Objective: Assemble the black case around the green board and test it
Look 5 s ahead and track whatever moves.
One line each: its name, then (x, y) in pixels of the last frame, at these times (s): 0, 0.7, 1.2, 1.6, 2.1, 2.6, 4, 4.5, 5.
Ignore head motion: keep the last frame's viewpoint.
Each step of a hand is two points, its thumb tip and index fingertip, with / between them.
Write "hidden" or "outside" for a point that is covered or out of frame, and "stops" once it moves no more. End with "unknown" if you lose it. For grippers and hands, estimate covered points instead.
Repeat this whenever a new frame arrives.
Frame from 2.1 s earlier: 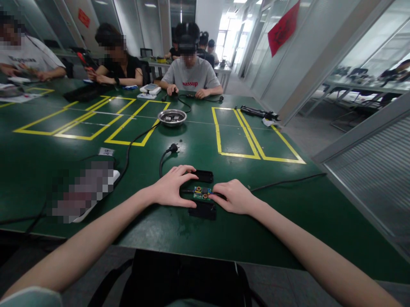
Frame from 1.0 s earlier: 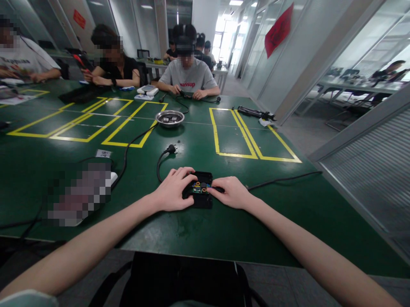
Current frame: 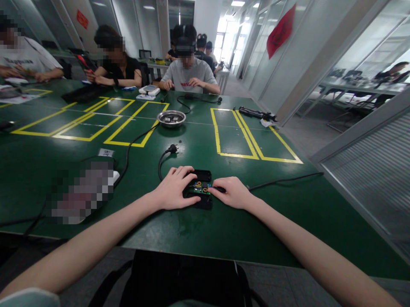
green circuit board with black power cord: (202, 188) (201, 188) (200, 194) (201, 199) (202, 187) stops
black case base: (201, 202) (201, 201) (201, 201) (201, 203) (202, 190) stops
left hand: (199, 200)/(198, 181) (185, 190)/(187, 190) (186, 192)/(183, 196) (185, 198)/(182, 202) (187, 188)/(187, 190) (189, 187)/(190, 190) (188, 187)/(191, 189) (190, 178)/(190, 176) (190, 175)/(190, 175)
right hand: (208, 190)/(217, 196) (208, 190)/(214, 193) (215, 194)/(220, 202) (214, 198)/(220, 204) (216, 187)/(216, 189) (216, 187)/(216, 190) (216, 191)/(216, 194) (212, 179)/(211, 178) (213, 176)/(214, 179)

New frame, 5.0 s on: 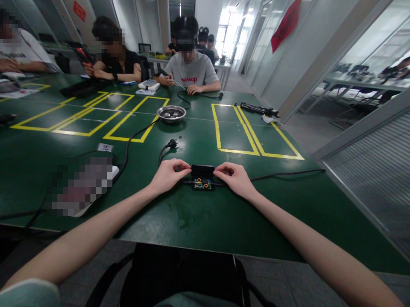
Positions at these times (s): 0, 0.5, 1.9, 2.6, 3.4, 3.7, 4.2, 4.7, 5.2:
black case lid: (202, 171) (203, 171) (203, 181) stops
left hand: (190, 170)/(190, 170) (190, 171)/(190, 171) (189, 181)/(188, 183) (190, 184)/(189, 184) (192, 190)/(194, 184) (194, 189)/(195, 182) (197, 188)/(199, 179) (199, 187)/(203, 177) (200, 188)/(203, 179)
right hand: (212, 172)/(214, 175) (213, 172)/(215, 174) (214, 180)/(217, 184) (216, 184)/(220, 188) (210, 194)/(204, 185) (208, 192)/(203, 182) (206, 187)/(202, 179) stops

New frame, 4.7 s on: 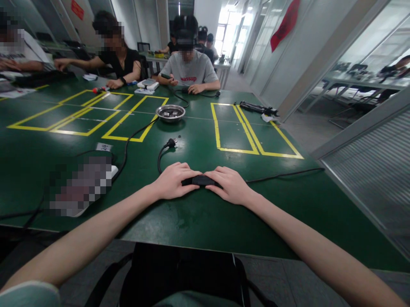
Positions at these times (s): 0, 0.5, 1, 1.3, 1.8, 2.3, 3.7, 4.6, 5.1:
green circuit board with black power cord: (203, 181) (204, 182) (204, 183) (204, 183) (202, 178) (204, 180) (272, 150) (277, 149) (279, 148)
black case base: (203, 183) (204, 184) (204, 184) (204, 185) (202, 180) (204, 182) (272, 151) stops
black case lid: (203, 179) (204, 181) (204, 181) (204, 180) (202, 176) (204, 178) (272, 147) (275, 147) (277, 146)
right hand: (205, 187)/(203, 179) (206, 188)/(204, 179) (205, 189)/(206, 179) (209, 187)/(203, 179) (213, 181)/(203, 179) (205, 187)/(207, 180) (266, 150)/(270, 147) unknown

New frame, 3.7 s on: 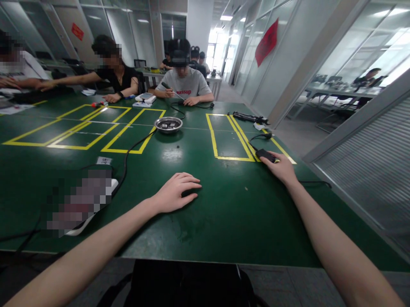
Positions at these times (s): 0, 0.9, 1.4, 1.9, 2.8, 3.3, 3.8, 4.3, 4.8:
green circuit board with black power cord: (267, 157) (271, 156) (274, 155) (270, 158) (205, 191) (202, 191) (199, 191) (200, 187) (197, 185)
black case base: (266, 158) (266, 159) (266, 160) (262, 159) (198, 213) (198, 209) (199, 206) (199, 198) (199, 198)
black case lid: (266, 154) (269, 154) (271, 153) (269, 155) (199, 183) (198, 177) stops
left hand: (196, 195)/(202, 190) (196, 196)/(202, 193) (195, 193)/(200, 191) (195, 193)/(200, 191) (198, 207)/(199, 191) (197, 203)/(201, 182) (199, 199)/(203, 185) (188, 186)/(190, 185) (188, 183)/(188, 186)

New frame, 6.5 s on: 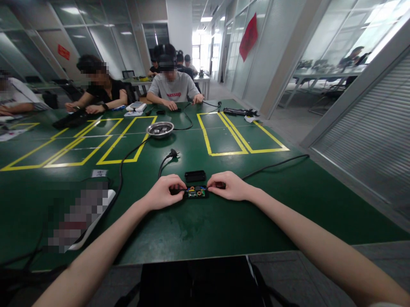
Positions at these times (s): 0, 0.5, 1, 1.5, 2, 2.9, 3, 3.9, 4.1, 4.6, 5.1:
black case lid: (195, 176) (195, 176) (195, 176) (195, 176) (195, 176) (195, 180) (195, 180) (197, 189) stops
left hand: (182, 192)/(184, 192) (184, 192)/(182, 197) (183, 192)/(186, 192) (182, 193)/(180, 198) (180, 179)/(184, 176) (185, 181)/(184, 181) (186, 181)/(184, 181) (184, 181)/(183, 189) (184, 181)/(184, 189) (190, 185)/(192, 187) (193, 191)/(196, 192)
right hand: (208, 190)/(209, 192) (206, 189)/(214, 194) (206, 187)/(210, 191) (210, 192)/(214, 197) (209, 176)/(204, 174) (205, 178)/(206, 180) (205, 179)/(207, 180) (208, 170)/(210, 187) (209, 171)/(210, 188) (204, 185)/(203, 188) (200, 193)/(200, 196)

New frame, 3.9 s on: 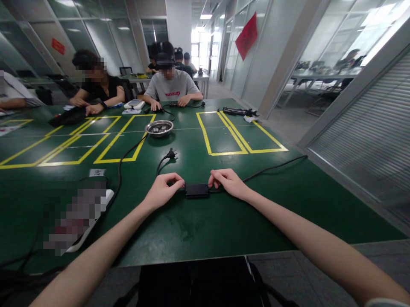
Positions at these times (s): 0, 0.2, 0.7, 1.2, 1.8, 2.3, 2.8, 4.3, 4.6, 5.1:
green circuit board with black power cord: (197, 192) (197, 192) (198, 191) (198, 192) (199, 193) (201, 195) (201, 191) (204, 193) (204, 192) (219, 161)
black case base: (197, 195) (197, 195) (198, 195) (198, 196) (199, 195) (201, 198) (201, 194) (204, 196) (204, 195) (219, 163)
black case lid: (197, 189) (197, 189) (198, 189) (198, 190) (199, 191) (201, 193) (201, 190) (204, 191) (204, 190) (219, 159)
left hand: (184, 181)/(183, 188) (184, 181)/(183, 189) (190, 185)/(192, 187) (193, 191)/(196, 192) (198, 197)/(185, 196) (201, 204)/(190, 193) (197, 198)/(202, 184) (200, 200)/(200, 191) (199, 199)/(200, 187) (188, 184)/(195, 170)
right hand: (209, 170)/(210, 187) (209, 171)/(210, 187) (204, 185)/(203, 188) (200, 193)/(200, 196) (200, 202)/(205, 193) (200, 204)/(206, 197) (204, 189)/(198, 186) (203, 201)/(202, 195) (202, 200)/(199, 192) (215, 165)/(215, 166)

